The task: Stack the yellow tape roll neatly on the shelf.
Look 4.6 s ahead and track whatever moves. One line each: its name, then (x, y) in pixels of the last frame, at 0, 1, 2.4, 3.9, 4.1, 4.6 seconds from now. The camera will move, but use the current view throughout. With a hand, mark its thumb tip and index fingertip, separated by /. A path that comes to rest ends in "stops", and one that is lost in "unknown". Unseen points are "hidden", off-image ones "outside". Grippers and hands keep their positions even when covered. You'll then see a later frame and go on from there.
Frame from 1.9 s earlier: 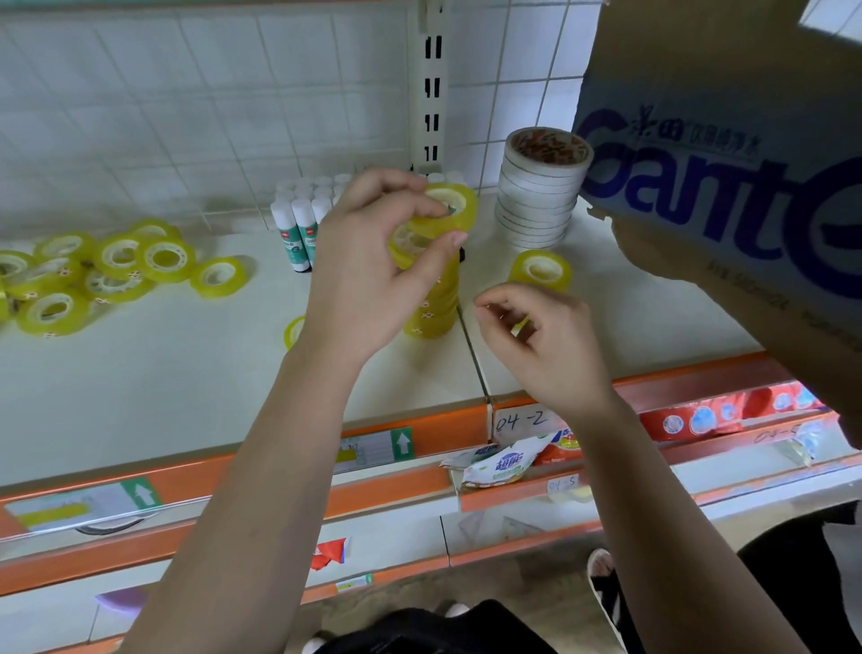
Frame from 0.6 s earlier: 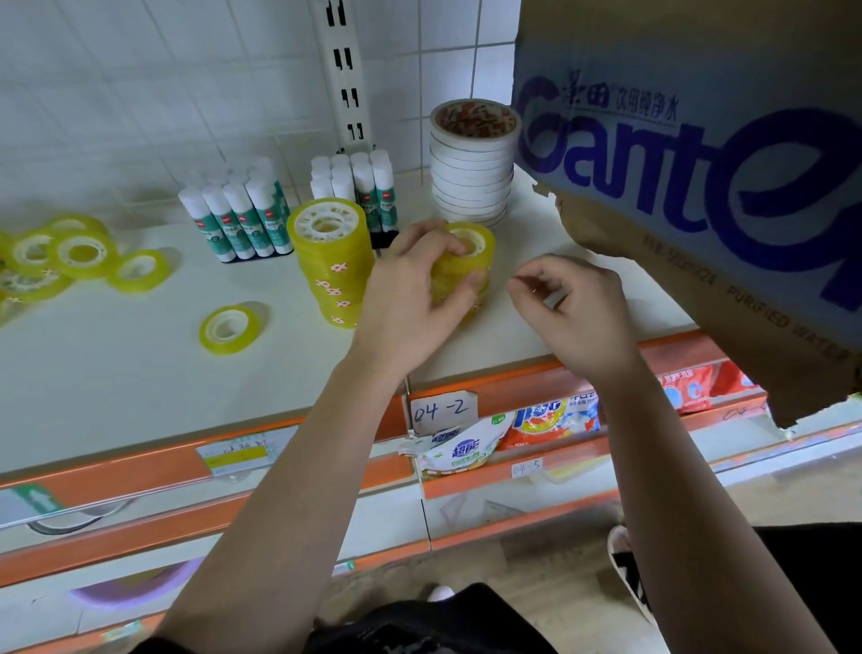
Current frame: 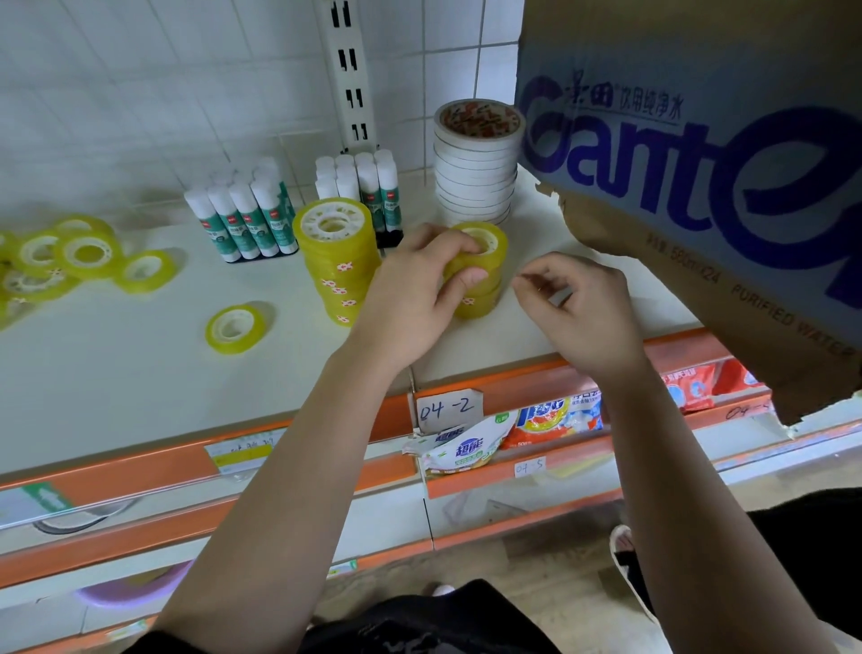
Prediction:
small yellow tape roll: (475, 247) hidden hidden (495, 241) stops
small yellow tape roll: hidden hidden hidden outside (52, 264) (223, 271)
yellow tape roll with spoked core: hidden hidden outside (64, 274) (167, 234) (337, 205)
left hand: (477, 268)/(472, 253) (323, 220)/(326, 193) outside outside (72, 299)/(68, 285) (241, 293)/(237, 282)
right hand: (518, 281)/(518, 283) (440, 186)/(433, 187) outside (50, 306)/(77, 284) (155, 264)/(184, 244) (331, 232)/(346, 211)

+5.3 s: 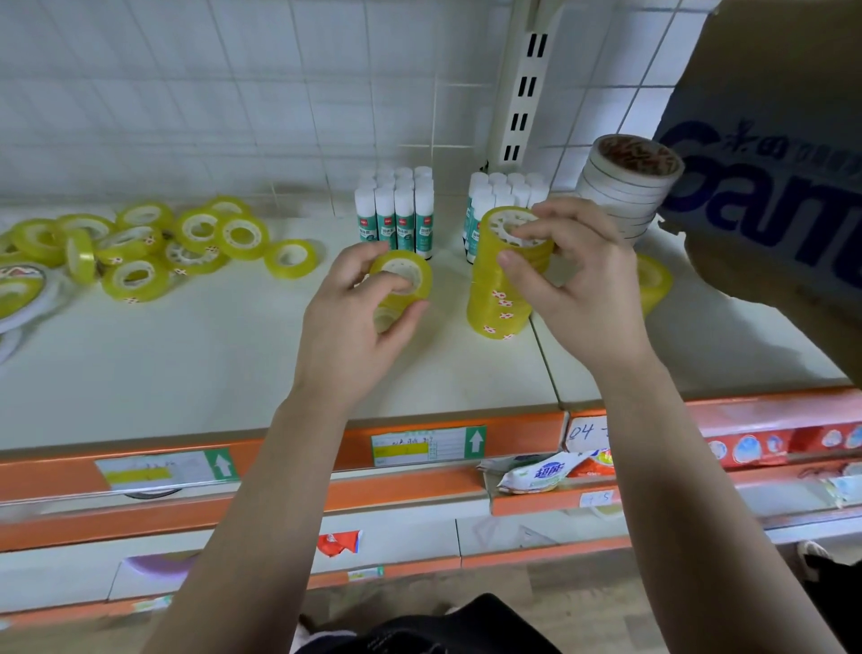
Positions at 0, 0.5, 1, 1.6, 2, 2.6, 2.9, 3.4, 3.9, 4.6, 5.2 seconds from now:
small yellow tape roll: (400, 278) (399, 278) (382, 302) (381, 315) (381, 315) (378, 314) (399, 274) (640, 232) (643, 269) (649, 267) (651, 266)
left hand: (420, 300)/(407, 292) (421, 301)/(403, 293) (402, 321)/(386, 316) (398, 344)/(381, 324) (396, 349)/(381, 325) (393, 337)/(383, 317) (416, 298)/(402, 283) (649, 275)/(629, 252) (660, 294)/(635, 277) (680, 292)/(640, 275) (673, 290)/(640, 265)
right hand: (511, 247)/(520, 236) (505, 248)/(518, 230) (499, 255)/(513, 229) (495, 262)/(510, 226) (502, 256)/(520, 213) (523, 259)/(537, 221) (545, 259)/(550, 226) (716, 257)/(709, 238) (698, 298)/(692, 280) (685, 305)/(683, 290) (688, 305)/(685, 291)

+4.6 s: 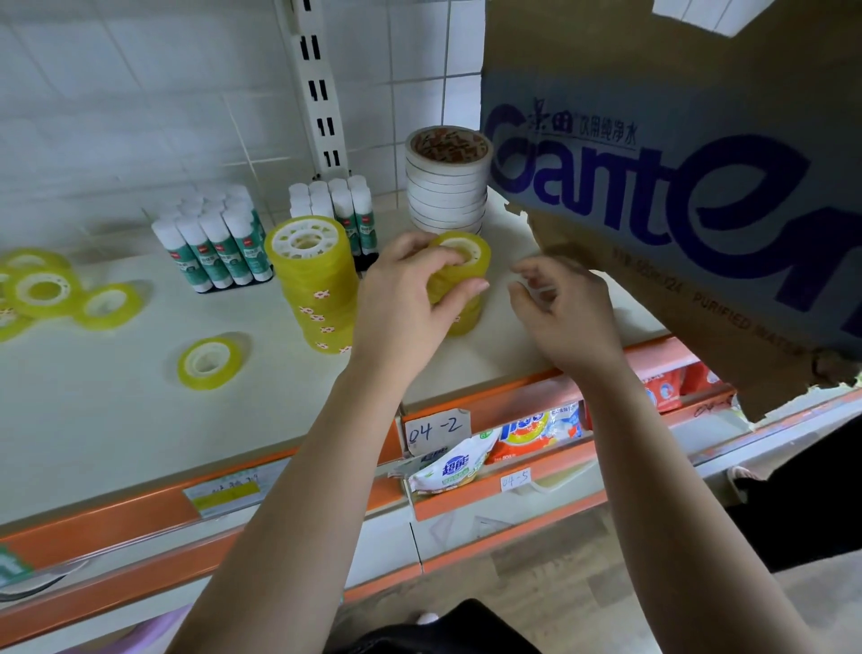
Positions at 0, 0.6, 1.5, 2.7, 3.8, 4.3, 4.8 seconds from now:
left hand: (483, 277)/(459, 264) (476, 276)/(456, 254) (471, 270)/(457, 258) outside outside outside outside
right hand: (515, 285)/(513, 270) (517, 285)/(516, 271) (514, 285)/(515, 272) outside outside outside outside

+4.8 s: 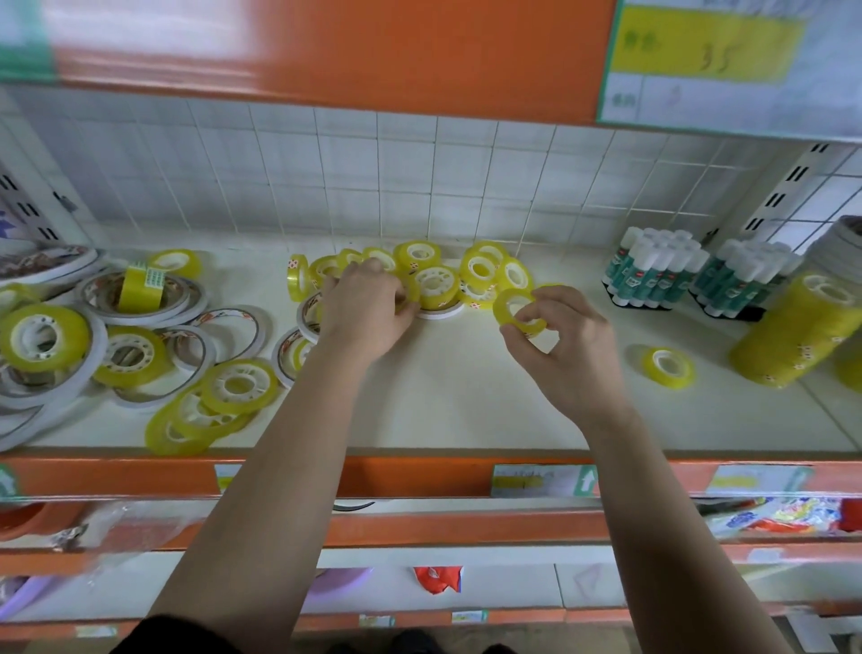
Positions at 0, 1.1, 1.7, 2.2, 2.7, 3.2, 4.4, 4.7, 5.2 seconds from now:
small yellow tape roll: (520, 312) outside outside outside outside outside outside hidden hidden
small yellow tape roll: (401, 291) (719, 326) outside outside outside outside outside outside outside
left hand: (417, 295)/(400, 299) (746, 350)/(704, 336) outside outside outside outside outside outside outside
right hand: (508, 330)/(517, 326) (849, 354)/(849, 350) outside outside outside outside outside outside outside

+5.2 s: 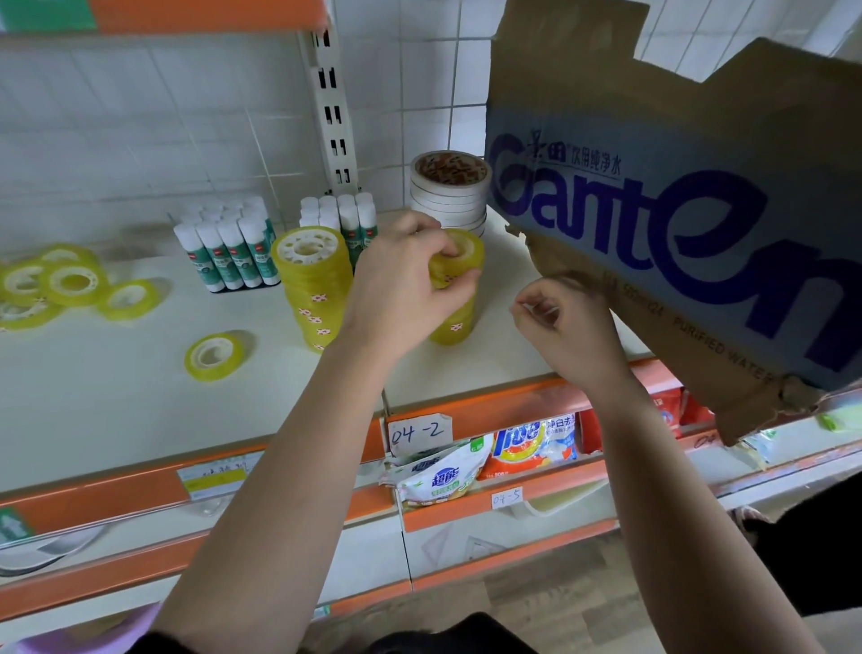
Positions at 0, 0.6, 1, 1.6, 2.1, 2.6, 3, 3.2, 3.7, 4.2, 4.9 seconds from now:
yellow tape roll with spoked core: outside outside outside outside outside outside outside outside (4, 298) (27, 294) (275, 215)
yellow tape roll with spoked core: hidden hidden hidden hidden hidden hidden hidden outside outside outside (166, 233)
left hand: (477, 272)/(454, 259) (470, 278)/(454, 251) (469, 271)/(452, 229) (197, 269)/(195, 260) outside outside outside outside outside outside (177, 257)/(185, 253)
right hand: (514, 309)/(518, 310) (515, 309)/(518, 305) (518, 304)/(519, 300) (320, 218)/(314, 203) outside outside outside outside outside outside/(11, 308) (251, 242)/(268, 221)

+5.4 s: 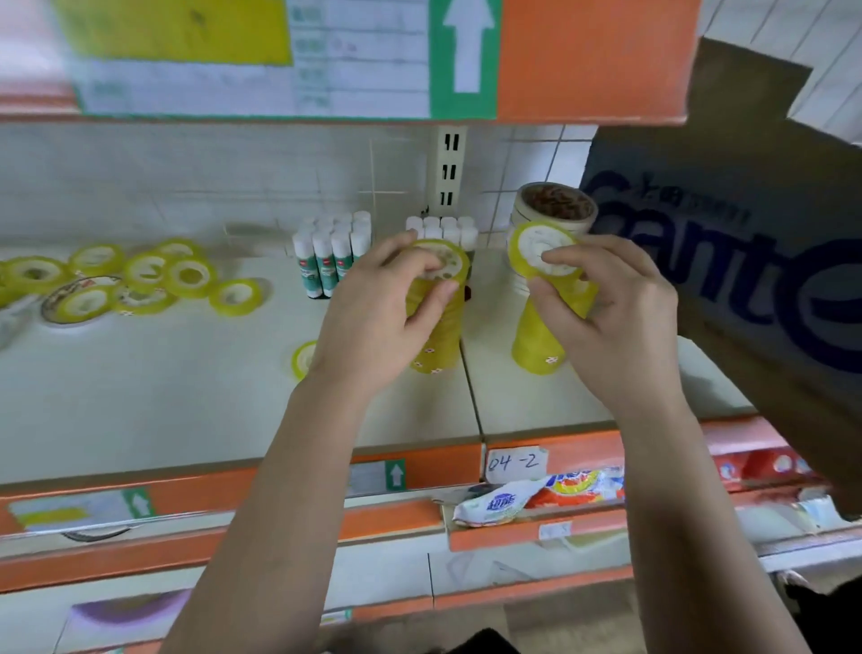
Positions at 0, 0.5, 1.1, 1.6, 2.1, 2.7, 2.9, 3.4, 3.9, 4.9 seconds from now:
yellow tape roll with spoked core: (544, 251) (545, 256) (543, 265) (548, 259) (548, 253) (432, 255) (433, 257) (438, 258) stops
left hand: (448, 281)/(437, 269) (450, 286)/(431, 273) (448, 284)/(437, 270) (454, 287)/(431, 255) (460, 281)/(427, 223) (329, 299)/(327, 288) (329, 310)/(326, 298) (329, 327)/(325, 316) (340, 338)/(333, 328) (342, 343)/(335, 328)
right hand: (540, 275)/(547, 256) (542, 278)/(547, 259) (540, 287)/(545, 269) (545, 284)/(551, 264) (546, 277)/(554, 254) (427, 277)/(432, 258) (428, 277)/(435, 259) stops

